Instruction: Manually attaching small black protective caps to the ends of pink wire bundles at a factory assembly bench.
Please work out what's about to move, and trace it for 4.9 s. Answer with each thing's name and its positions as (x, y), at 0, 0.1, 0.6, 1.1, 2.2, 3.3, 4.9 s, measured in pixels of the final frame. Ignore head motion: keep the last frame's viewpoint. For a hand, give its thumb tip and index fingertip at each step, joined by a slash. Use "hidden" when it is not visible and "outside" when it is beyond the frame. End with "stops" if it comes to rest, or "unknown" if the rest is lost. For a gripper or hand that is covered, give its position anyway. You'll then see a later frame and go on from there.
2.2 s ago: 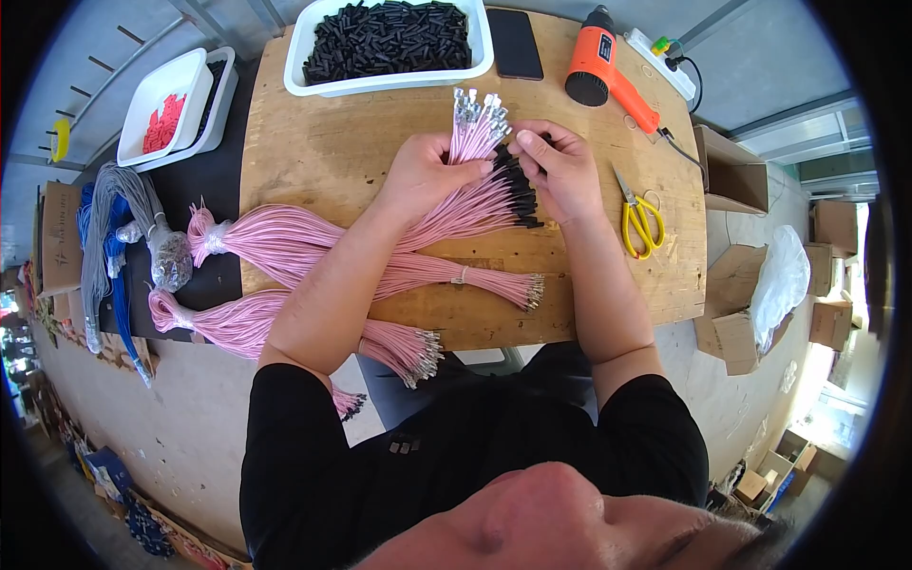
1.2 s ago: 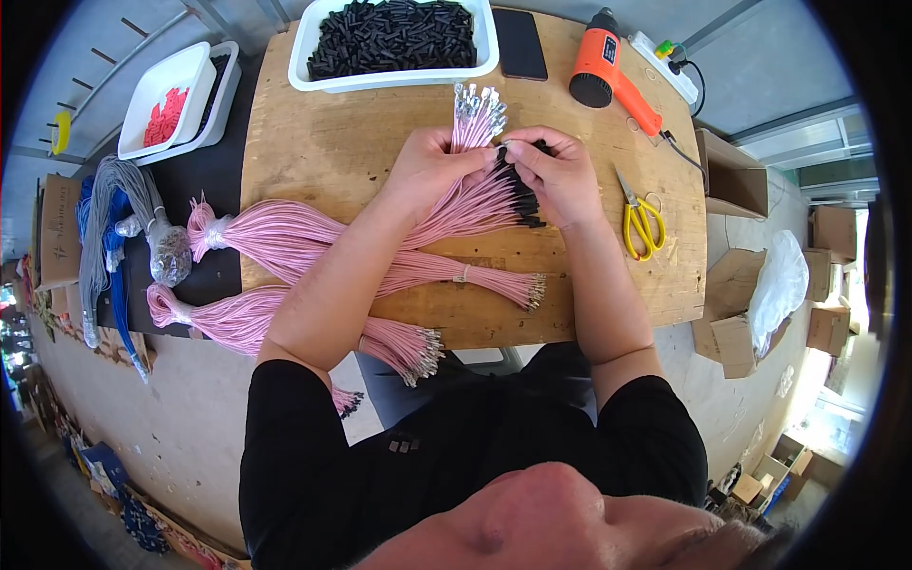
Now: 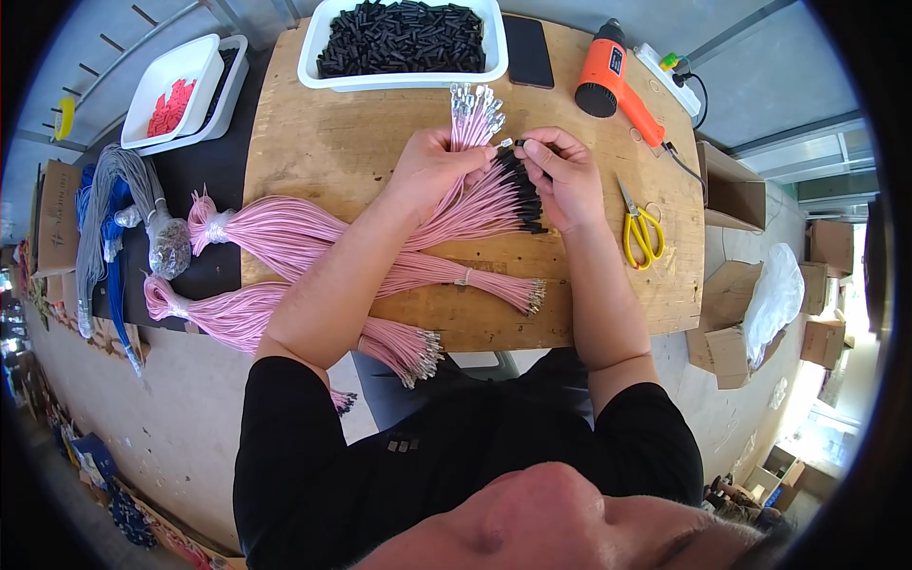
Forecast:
left hand: (490, 153)/(488, 151) (489, 154)/(488, 151) (493, 158)/(491, 156) (495, 164)/(491, 163) (493, 160)/(493, 162) (498, 177)/(497, 166) (487, 148)/(482, 151)

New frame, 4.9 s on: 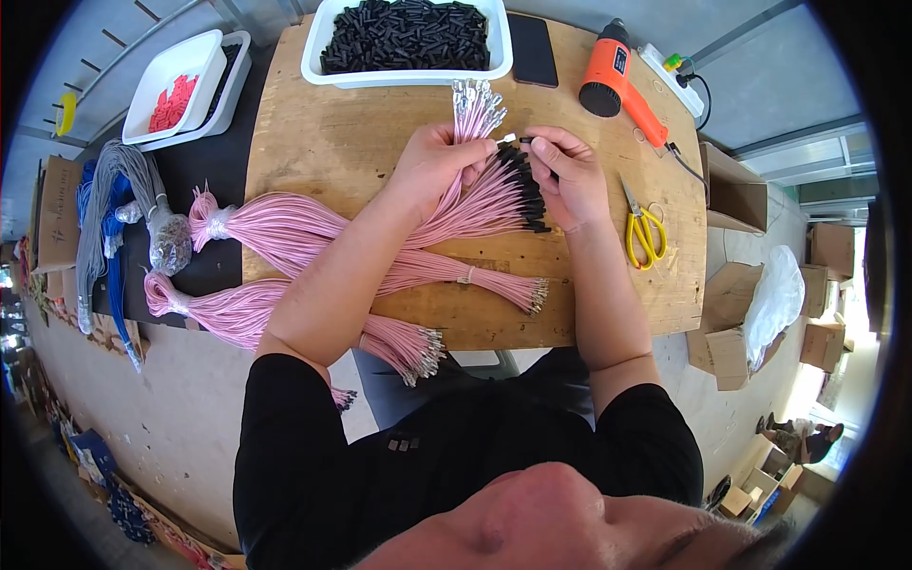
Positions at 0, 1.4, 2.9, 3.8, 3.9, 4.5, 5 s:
left hand: (491, 145)/(486, 149) (495, 152)/(494, 154) (501, 155)/(501, 156) (504, 174)/(501, 166) (505, 172)/(502, 165) (500, 158)/(501, 150) (494, 149)/(491, 146)
right hand: (540, 140)/(531, 134) (531, 152)/(532, 143) (548, 133)/(536, 136) (529, 144)/(523, 132) (529, 143)/(523, 131) (525, 149)/(519, 136) (563, 137)/(553, 125)

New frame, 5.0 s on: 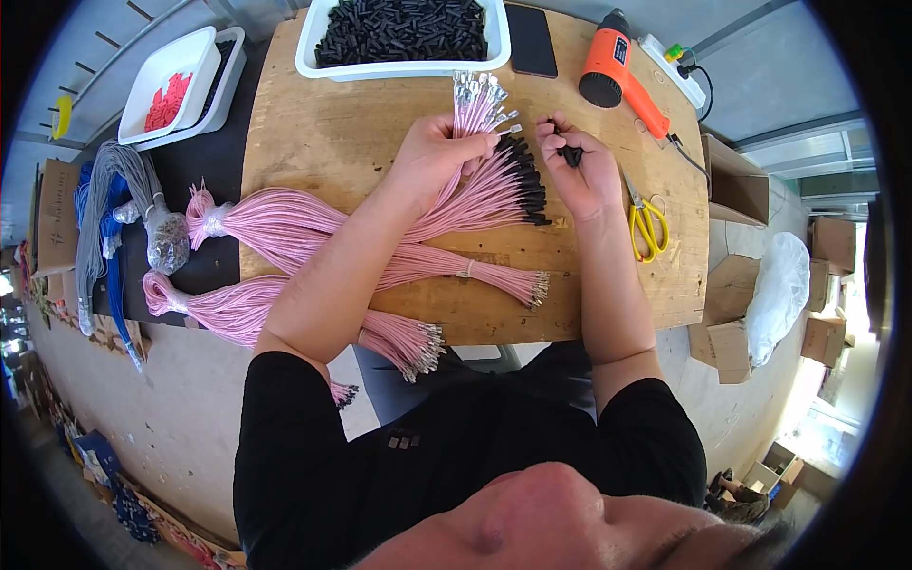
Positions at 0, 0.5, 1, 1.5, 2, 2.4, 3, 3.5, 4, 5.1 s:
handful of black caps: (570, 154) (568, 156) (559, 162) (557, 145) (563, 144) (562, 145) (560, 157) (553, 163) (565, 158) (574, 151)
small black cap: hidden (556, 123) (533, 130) (524, 133) (525, 134) (523, 137) (535, 133) (526, 139) hidden hidden
right hand: (564, 128)/(554, 116) (563, 124)/(556, 110) (543, 136)/(535, 118) (533, 141)/(532, 126) (537, 137)/(534, 122) (535, 138)/(532, 126) (557, 123)/(541, 125) (547, 128)/(532, 132) (558, 123)/(550, 118) (570, 119)/(554, 106)

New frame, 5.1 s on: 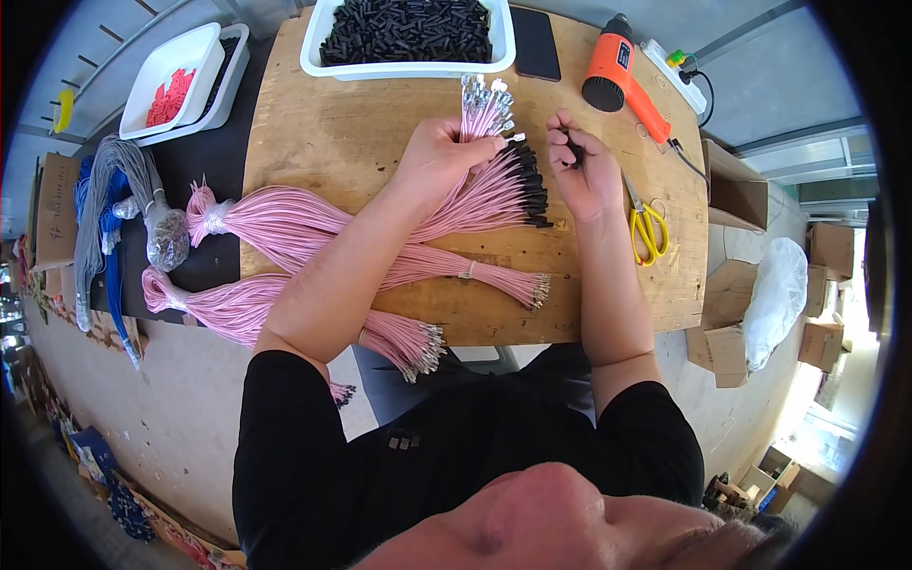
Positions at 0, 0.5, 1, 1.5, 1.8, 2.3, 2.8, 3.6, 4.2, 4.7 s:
handful of black caps: (576, 154) (570, 160) (556, 164) (562, 147) (561, 151) (560, 161) (553, 165) (551, 165) (551, 168) (549, 150)
small black cap: (564, 131) (555, 136) (529, 133) (529, 136) (527, 139) (533, 134) (529, 141) (523, 142) (521, 141) hidden
right hand: (572, 122)/(556, 109) (565, 125)/(552, 113) (539, 137)/(533, 128) (540, 137)/(535, 126) (540, 137)/(535, 129) (556, 125)/(541, 127) (549, 131)/(533, 136) (547, 127)/(532, 139) (539, 135)/(524, 131) (529, 144)/(522, 135)

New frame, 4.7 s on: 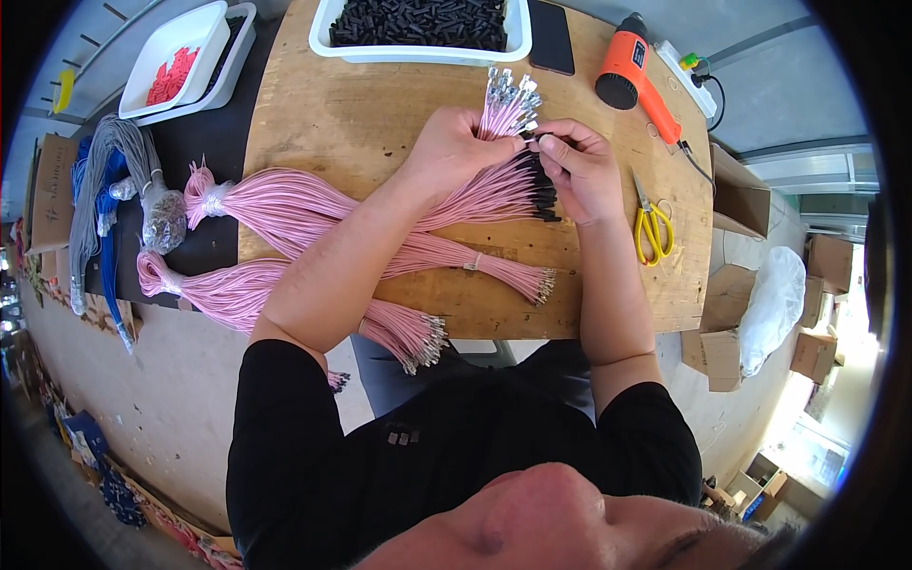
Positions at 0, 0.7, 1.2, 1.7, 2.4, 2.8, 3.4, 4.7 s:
handful of black caps: (566, 145) (671, 168) (612, 143) (573, 152) (583, 139) (582, 140) (582, 141) (585, 153)
left hand: (514, 147)/(512, 144) (494, 135)/(486, 130) (491, 134)/(487, 129) (508, 132)/(504, 134) (515, 139)/(515, 137) (516, 144)/(513, 144) (516, 144)/(511, 145) (520, 145)/(518, 140)
right hand: (545, 137)/(539, 127) (709, 147)/(687, 126) (613, 117)/(616, 100) (559, 127)/(555, 116) (559, 134)/(559, 119) (563, 130)/(559, 119) (563, 134)/(559, 126) (580, 119)/(566, 123)

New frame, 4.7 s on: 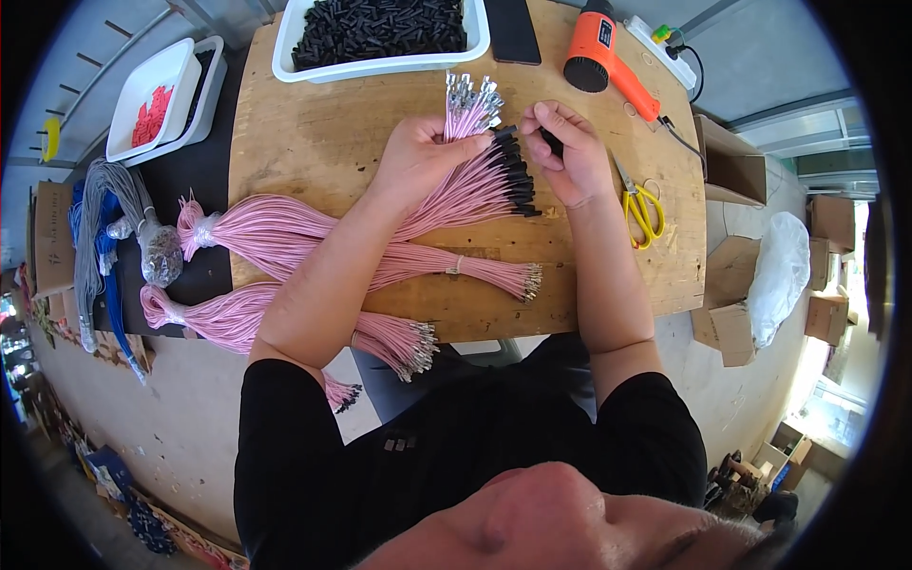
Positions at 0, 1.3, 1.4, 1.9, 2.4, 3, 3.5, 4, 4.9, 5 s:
handful of black caps: (553, 142) (539, 151) (538, 151) (544, 131) (545, 132) (545, 134) (547, 133) (544, 145) (535, 154) (537, 153)
right hand: (543, 109)/(530, 114) (523, 123)/(507, 112) (522, 123)/(506, 111) (519, 132)/(515, 118) (518, 133)/(513, 116) (516, 134)/(512, 121) (519, 128)/(516, 118) (534, 115)/(518, 116) (521, 122)/(507, 128) (524, 122)/(508, 127)

